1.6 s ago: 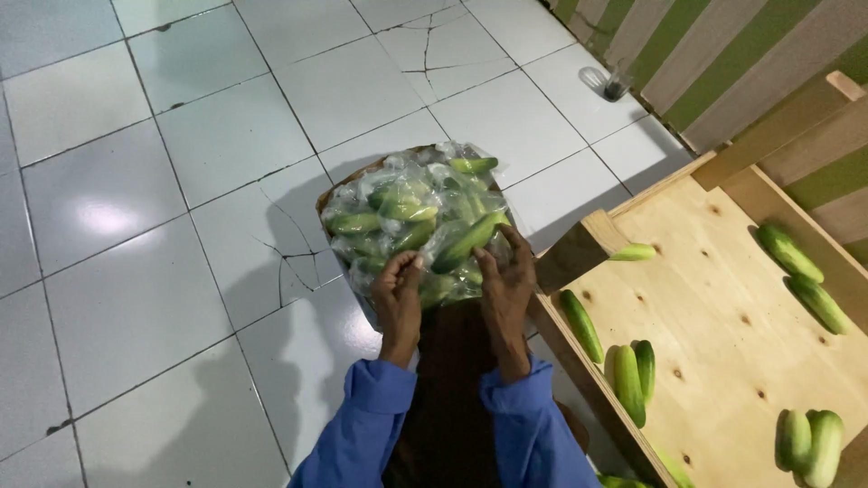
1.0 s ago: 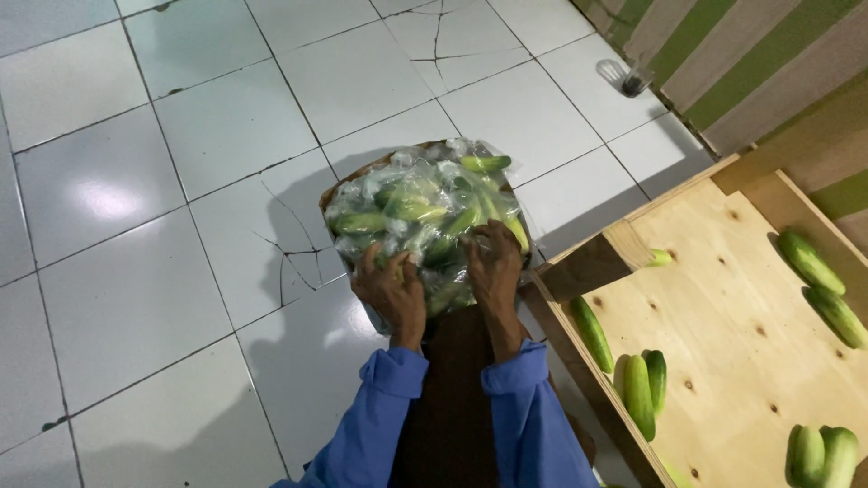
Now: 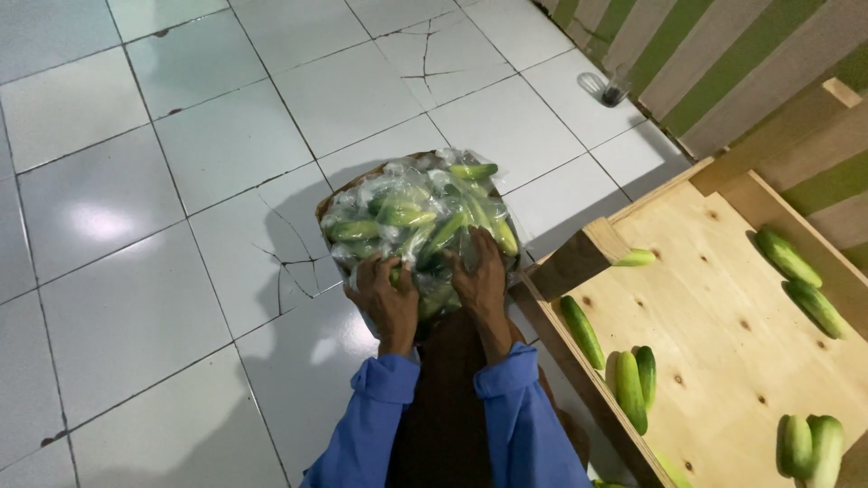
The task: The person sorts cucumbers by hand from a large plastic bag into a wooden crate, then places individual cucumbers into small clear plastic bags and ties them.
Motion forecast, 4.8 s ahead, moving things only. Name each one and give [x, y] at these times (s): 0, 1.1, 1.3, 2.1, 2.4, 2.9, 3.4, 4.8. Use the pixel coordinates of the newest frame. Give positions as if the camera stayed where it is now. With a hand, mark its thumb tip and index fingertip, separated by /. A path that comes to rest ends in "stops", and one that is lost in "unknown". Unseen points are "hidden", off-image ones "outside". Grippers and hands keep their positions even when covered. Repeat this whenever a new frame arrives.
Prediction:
dark-tipped green cucumber: [646, 375] [646, 375] [646, 375] [646, 375] [655, 381] [653, 369] [653, 377] [635, 395]
light green cucumber: [629, 390] [629, 390] [629, 390] [629, 390] [634, 366] [658, 395] [689, 433] outside
left hand: [408, 263]/[399, 264] [504, 327]/[509, 319] [533, 342]/[544, 337] [653, 400]/[664, 387] [652, 390]/[658, 381] [691, 393]/[659, 365] [687, 402]/[666, 375] [682, 398]/[664, 378]
right hand: [452, 254]/[469, 231] [505, 319]/[507, 303] [526, 344]/[525, 332] [641, 390]/[642, 391] [632, 391]/[637, 398] [661, 411]/[666, 394] [651, 443]/[680, 426] outside

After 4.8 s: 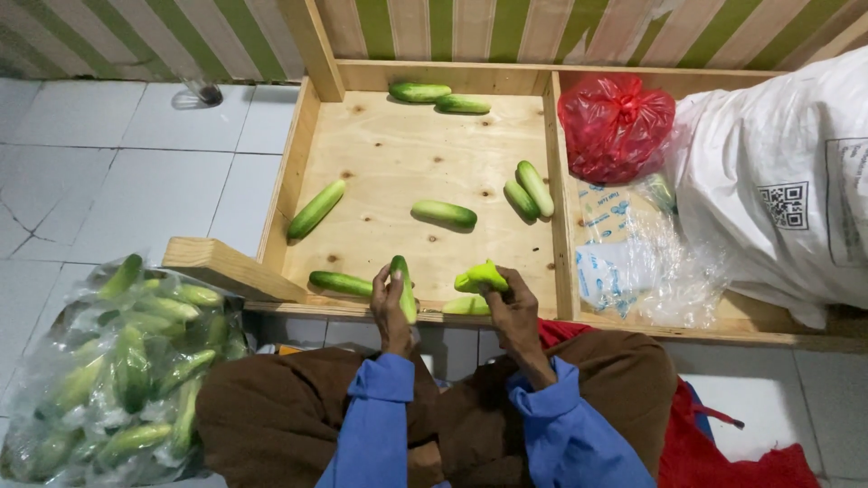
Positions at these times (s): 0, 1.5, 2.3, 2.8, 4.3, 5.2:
dark-tipped green cucumber: [403, 289] [458, 328] [430, 295] [460, 314] [420, 285] [433, 283]
lime green cloth: [481, 279] [476, 286] [436, 330] [486, 281] [446, 347] [455, 356]
left hand: [397, 271]/[391, 265] [453, 306]/[453, 289] [416, 288]/[427, 276] [444, 297]/[451, 287] [409, 276]/[419, 274] [441, 283]/[433, 278]
right hand: [488, 287]/[490, 273] [487, 307]/[477, 285] [443, 342]/[428, 336] [477, 289]/[476, 287] [462, 363]/[459, 341] [454, 346]/[454, 335]

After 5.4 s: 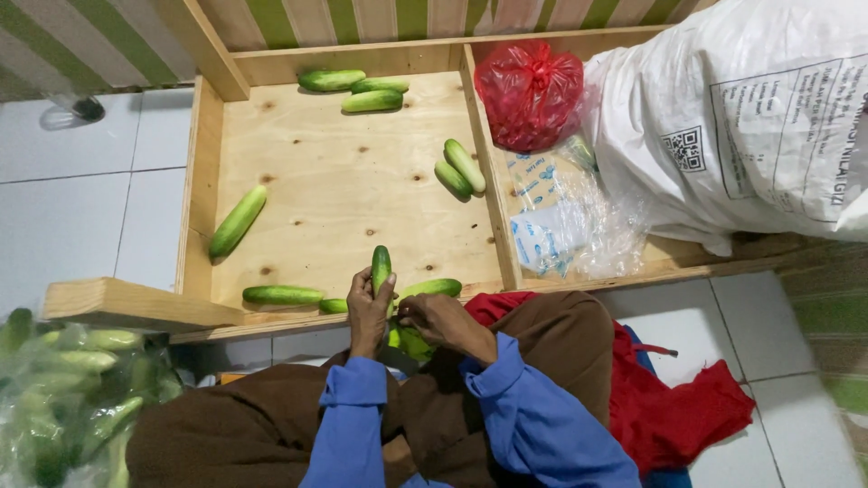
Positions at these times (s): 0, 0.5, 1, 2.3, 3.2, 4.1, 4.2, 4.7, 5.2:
dark-tipped green cucumber: [381, 274] [388, 273] [470, 229] [522, 222] [511, 207] [433, 264] [418, 255] [408, 263] [405, 262]
small clear plastic bag: hidden hidden hidden [543, 197] [516, 155] [434, 207] [388, 197] [388, 223] [383, 227]
left hand: [392, 275]/[378, 269] [398, 274]/[383, 260] [478, 233]/[469, 221] [528, 230]/[517, 212] [514, 224]/[517, 202] [430, 242]/[437, 244] [401, 240]/[419, 240] [391, 238]/[410, 235] [387, 242]/[410, 237]
right hand: [404, 323]/[398, 311] [408, 315]/[405, 299] [487, 253]/[489, 239] [544, 226]/[546, 226] [535, 167]/[533, 161] [443, 220]/[446, 191] [451, 211]/[457, 190] [426, 257]/[414, 241] [413, 281]/[407, 250]

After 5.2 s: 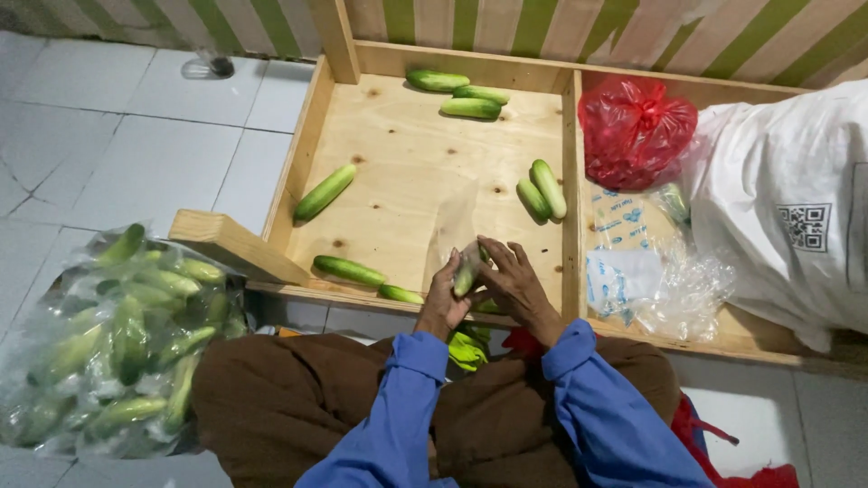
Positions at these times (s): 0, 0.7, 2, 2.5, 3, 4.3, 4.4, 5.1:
dark-tipped green cucumber: [468, 272] [490, 257] [474, 271] [466, 291] [452, 294] [463, 305] [467, 308] [471, 312]
small clear plastic bag: [454, 233] [411, 236] [441, 240] [458, 275] [457, 289] [464, 305] [469, 307] [471, 312]
left hand: [455, 249]/[477, 249] [430, 250]/[433, 242] [477, 261]/[472, 269] [477, 278]/[480, 285] [455, 304]/[465, 315] [446, 297]/[454, 293] [448, 300]/[453, 293] [449, 307]/[447, 308]
right hand: [470, 293]/[473, 262] [488, 262]/[484, 247] [467, 286]/[490, 248] [487, 294]/[478, 277] [471, 331]/[469, 314] [483, 296]/[481, 293] [488, 298]/[486, 292] [539, 404]/[567, 387]

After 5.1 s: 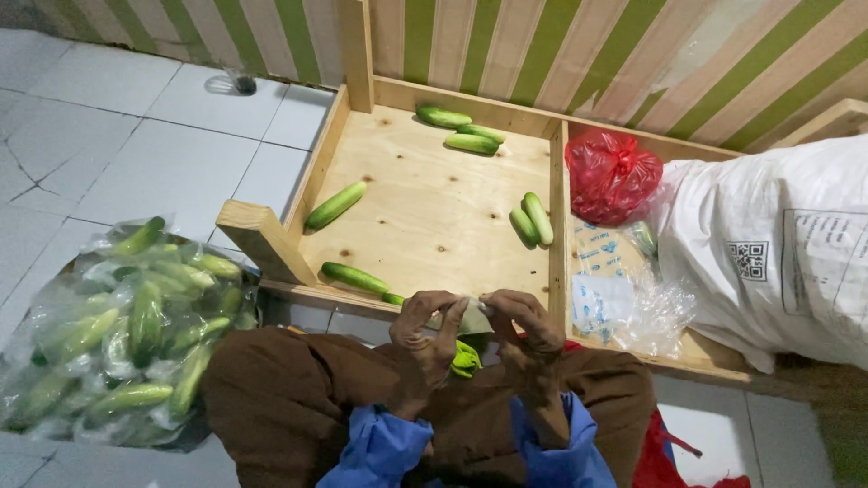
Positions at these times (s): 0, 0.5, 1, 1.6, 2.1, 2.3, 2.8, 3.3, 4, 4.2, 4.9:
dark-tipped green cucumber: [469, 319] hidden hidden hidden hidden hidden hidden hidden hidden hidden [439, 303]
small clear plastic bag: [469, 319] [460, 358] [462, 345] [465, 340] [466, 353] [462, 348] [448, 391] [432, 378] [427, 376] [422, 336] [443, 312]
left hand: [462, 301]/[460, 302] [472, 327]/[457, 328] [471, 339]/[471, 331] [465, 327]/[453, 309] [466, 333]/[462, 321] [466, 329]/[450, 314] [469, 362]/[468, 302] [447, 350]/[464, 345] [450, 331]/[462, 336] [407, 306]/[410, 284] [453, 322]/[450, 333]
right hand: [523, 414]/[549, 399] [479, 340]/[478, 323] [482, 330]/[488, 324] [479, 334]/[480, 321] [482, 327]/[485, 323] [474, 339]/[474, 327] [459, 356]/[454, 295] [457, 346]/[452, 337] [454, 335]/[450, 326] [447, 294]/[447, 294] [464, 349]/[462, 344]

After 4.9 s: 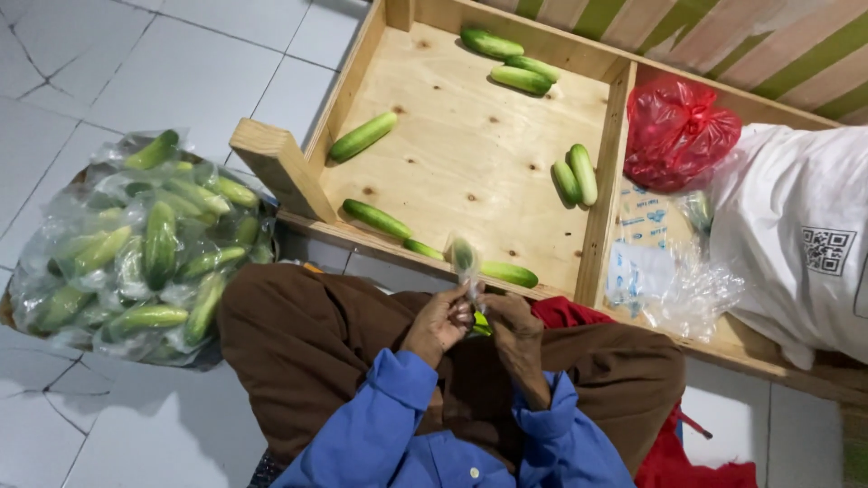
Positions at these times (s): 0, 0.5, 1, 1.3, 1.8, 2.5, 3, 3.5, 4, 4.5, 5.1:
small clear plastic bag: [465, 268] [469, 257] [479, 250] [474, 251] stops
left hand: [474, 280]/[470, 291] [474, 259]/[474, 264] [471, 245]/[475, 240] [471, 248]/[472, 240] [466, 245]/[463, 241] [470, 242]/[469, 241] [471, 245]/[470, 238] [469, 248]/[469, 241] [468, 248]/[469, 243] [466, 246]/[471, 248] [473, 251]/[472, 248]
right hand: [483, 309]/[481, 305] [480, 278]/[477, 275] [485, 246]/[481, 238] [478, 244]/[479, 238] [476, 247]/[474, 240] [477, 248]/[476, 250] [472, 255]/[469, 249] [481, 247]/[475, 246] [476, 247]/[467, 245] stops

